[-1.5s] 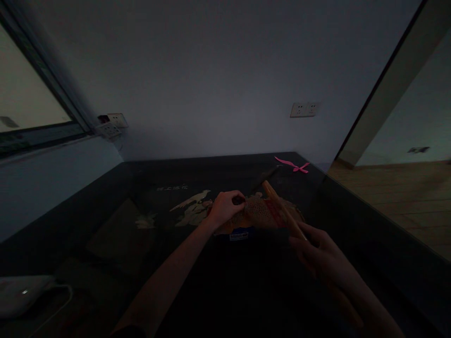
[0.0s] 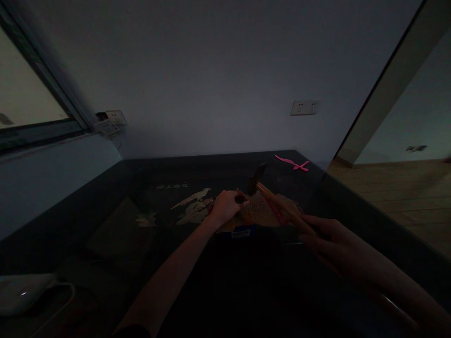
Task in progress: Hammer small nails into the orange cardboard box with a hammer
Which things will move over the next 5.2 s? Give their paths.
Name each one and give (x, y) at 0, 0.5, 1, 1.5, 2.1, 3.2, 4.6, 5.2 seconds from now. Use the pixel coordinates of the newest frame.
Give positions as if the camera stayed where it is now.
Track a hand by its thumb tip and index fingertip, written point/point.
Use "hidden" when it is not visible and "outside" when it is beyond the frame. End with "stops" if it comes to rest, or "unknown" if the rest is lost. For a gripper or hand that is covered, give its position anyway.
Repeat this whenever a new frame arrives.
wooden-handled hammer: (290, 212) (286, 220) (296, 219) (278, 218) (268, 217) (263, 226) (327, 281) (328, 304)
orange cardboard box: (243, 217) (243, 217) (243, 217) (243, 217) (243, 217) (243, 217) (244, 217) (259, 211)
left hand: (248, 203)/(247, 200) (246, 204)/(246, 199) (233, 195)/(232, 189) (228, 204)/(229, 203) (229, 206)/(231, 203) (231, 203)/(231, 204) (233, 236)/(226, 200) (249, 220)/(242, 195)
right hand: (297, 240)/(287, 225) (293, 242)/(283, 232) (301, 243)/(291, 230) (279, 239)/(268, 223) (267, 238)/(259, 225) (268, 245)/(254, 232) (337, 332)/(315, 296) (335, 313)/(324, 297)

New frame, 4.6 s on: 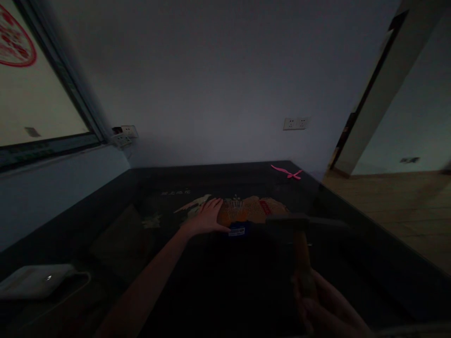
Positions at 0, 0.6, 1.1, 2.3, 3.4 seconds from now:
wooden-handled hammer: (303, 263) (308, 288) (300, 267) (281, 231) (279, 228)
orange cardboard box: (238, 216) (253, 212) (279, 201) (273, 203) (273, 203)
left hand: (229, 233)/(224, 202) (243, 220)/(238, 199) (274, 209)/(264, 191) (250, 228)/(252, 216) (252, 250)/(255, 230)
right hand: (307, 299)/(294, 277) (313, 294)/(306, 283) (304, 273)/(301, 265) (283, 234)/(282, 230) (282, 230)/(280, 225)

